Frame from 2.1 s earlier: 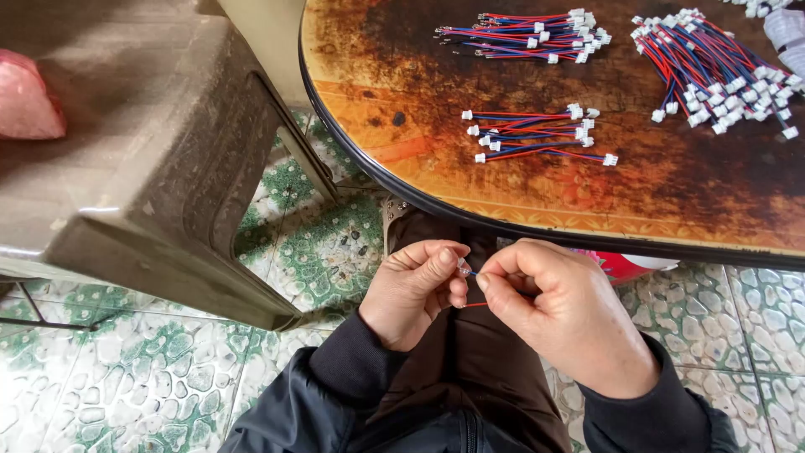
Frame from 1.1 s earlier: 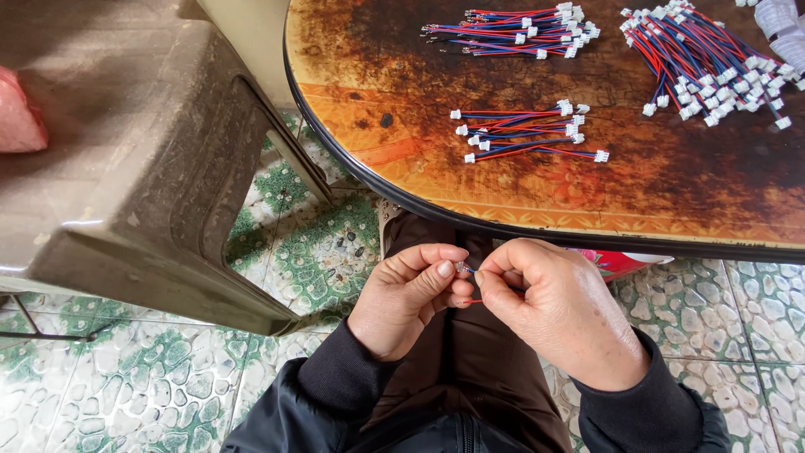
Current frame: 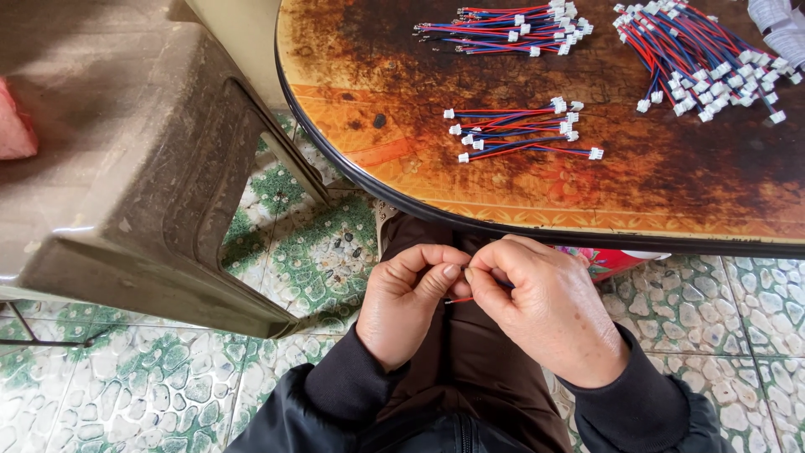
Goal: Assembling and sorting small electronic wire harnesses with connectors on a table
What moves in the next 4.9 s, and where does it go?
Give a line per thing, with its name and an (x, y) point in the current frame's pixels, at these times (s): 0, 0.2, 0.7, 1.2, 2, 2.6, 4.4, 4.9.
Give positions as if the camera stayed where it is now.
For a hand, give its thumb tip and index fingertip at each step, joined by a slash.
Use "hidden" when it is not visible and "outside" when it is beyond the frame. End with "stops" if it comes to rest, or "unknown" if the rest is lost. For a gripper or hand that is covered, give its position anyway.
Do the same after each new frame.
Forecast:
red and blue wire harness: (467, 287) (467, 269) (461, 259) (464, 259) (484, 243) (485, 241) outside outside
pink plastic bag of connectors: (14, 126) (14, 126) (14, 126) (14, 126) (14, 126) (14, 126) outside outside
left hand: (458, 266)/(467, 262) (453, 258)/(459, 247) (443, 252)/(449, 242) (445, 251)/(453, 240) (408, 239)/(415, 230) (407, 239)/(412, 232) outside outside
right hand: (482, 270)/(484, 283) (475, 266)/(474, 276) (470, 268)/(462, 266) (469, 270)/(461, 262) (539, 261)/(532, 237) (543, 258)/(533, 240) unknown

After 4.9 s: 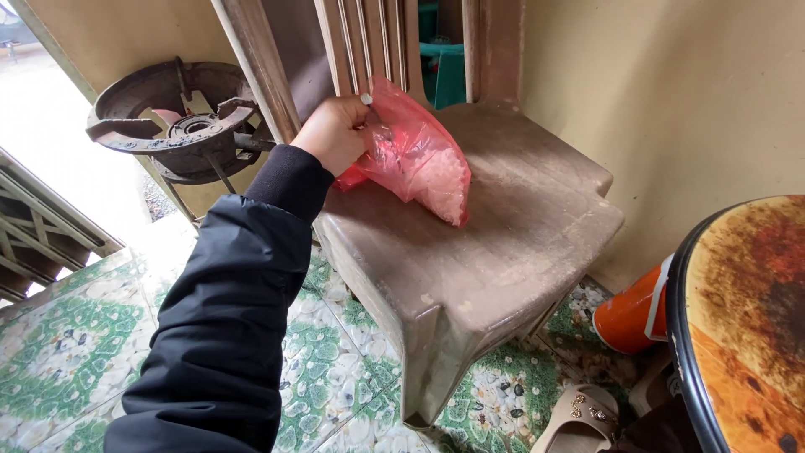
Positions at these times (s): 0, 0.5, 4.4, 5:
pink plastic bag of connectors: (415, 154) (385, 155) outside outside
left hand: (363, 136)/(385, 136) (485, 175)/(485, 168) outside outside

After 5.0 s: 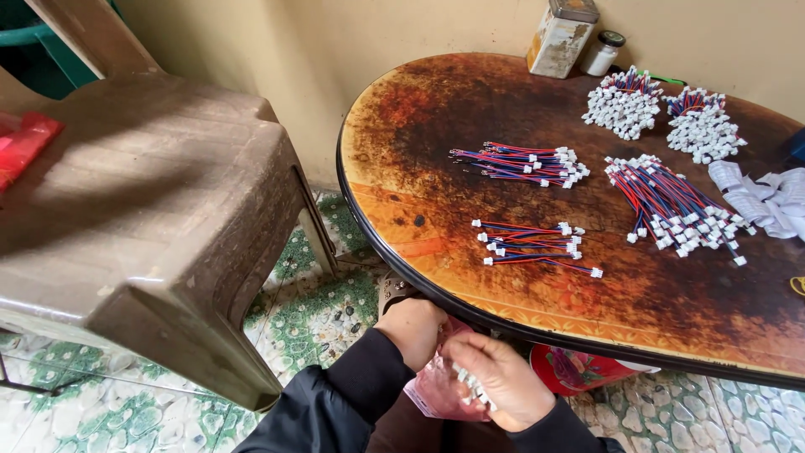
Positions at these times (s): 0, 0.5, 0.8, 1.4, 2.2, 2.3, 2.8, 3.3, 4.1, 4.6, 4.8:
pink plastic bag of connectors: (440, 381) (424, 397) (422, 391) (411, 376) (412, 382) (412, 366) (183, 265) (55, 157) (111, 150) (195, 140) (195, 140)
handful of white connectors: (473, 384) (465, 377) (480, 278) (423, 179) (452, 191) stops
left hand: (434, 340)/(447, 343) (417, 368)/(421, 368) (412, 368)/(415, 364) (404, 368)/(405, 364) (398, 359)/(399, 354) (392, 344)/(402, 333) (188, 254)/(192, 240) (6, 155)/outside unknown
right hand: (451, 350)/(443, 355) (462, 333)/(448, 349) (469, 229)/(453, 248) (413, 184)/(421, 180) (493, 132)/(470, 157) (472, 364)/(460, 375) (447, 429)/(445, 434) (469, 419)/(453, 428) (448, 402)/(446, 412) (492, 265)/(493, 262) (484, 253)/(477, 250)

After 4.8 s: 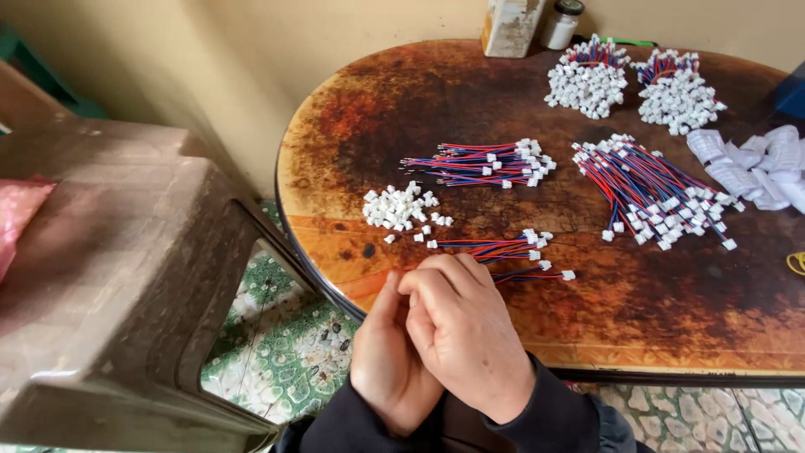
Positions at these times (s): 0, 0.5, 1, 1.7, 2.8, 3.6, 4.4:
handful of white connectors: (399, 208) (399, 208) (400, 199) hidden (380, 197) stops
small bunch of double-connector wire harnesses: (496, 254) (488, 257) (600, 194) hidden hidden hidden hidden
bunch of red and blue wires with bare ends: (483, 165) (483, 165) (483, 165) (471, 157) (501, 178) stops
small white connector: hidden hidden hidden hidden (481, 196) (442, 218) hidden
left hand: (395, 276)/(423, 272) (355, 240)/(372, 234) (418, 224)/(431, 210) (428, 197)/(429, 196) (466, 253)/(474, 247) (432, 228)/(431, 208) (418, 229)/(419, 225)
right hand: (415, 293)/(406, 291) (501, 276)/(498, 230) (620, 214)/(634, 222) (451, 168)/(453, 143) (493, 208)/(499, 197) (445, 220)/(448, 211) (514, 182)/(510, 182)

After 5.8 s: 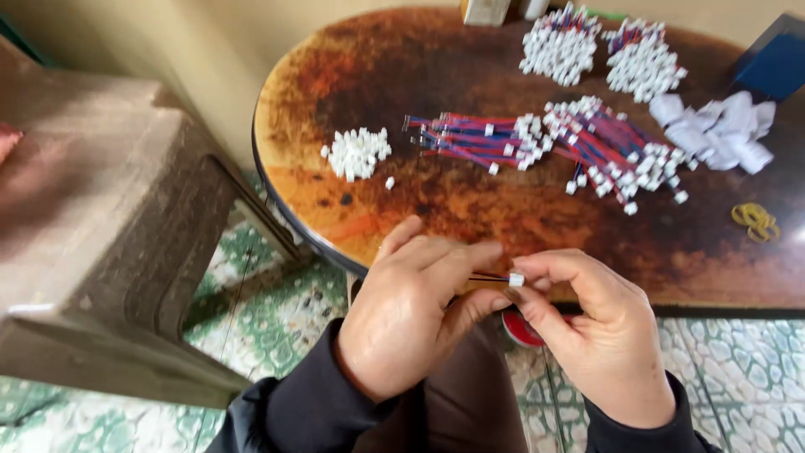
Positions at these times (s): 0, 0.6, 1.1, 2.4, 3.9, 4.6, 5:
red and blue wire harness: (488, 277) (496, 292) (459, 250) (456, 197) (461, 227) (457, 224) (464, 228)
left hand: (505, 296)/(496, 251) (436, 297)/(432, 310) (450, 249)/(453, 251) (436, 193)/(438, 199) (428, 214)/(434, 202) (430, 211)/(443, 212) (432, 212)/(448, 212)
right hand: (521, 292)/(520, 267) (554, 287)/(562, 273) (467, 255)/(465, 252) (468, 202)/(467, 206) (467, 220)/(463, 228) (463, 212)/(465, 221) (473, 218)/(474, 225)

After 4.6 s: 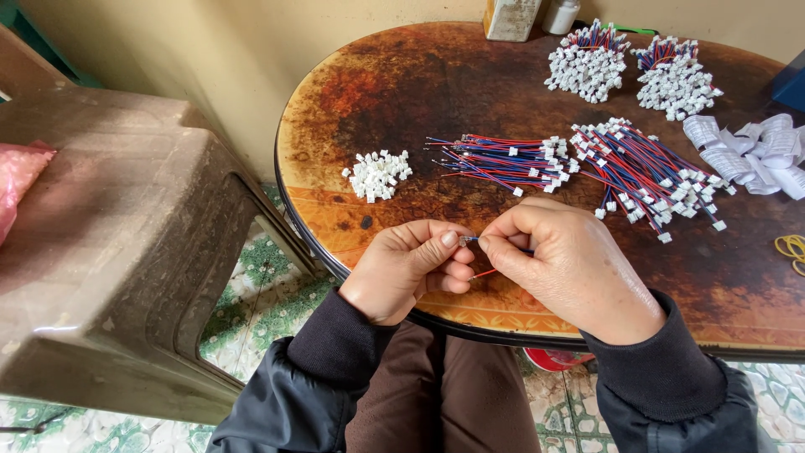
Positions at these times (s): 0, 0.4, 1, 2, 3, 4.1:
left hand: (453, 239)/(467, 239) (456, 240)/(472, 240) (459, 241)/(466, 239) (462, 233)/(463, 242) (445, 235)/(449, 224) (453, 233)/(460, 235)

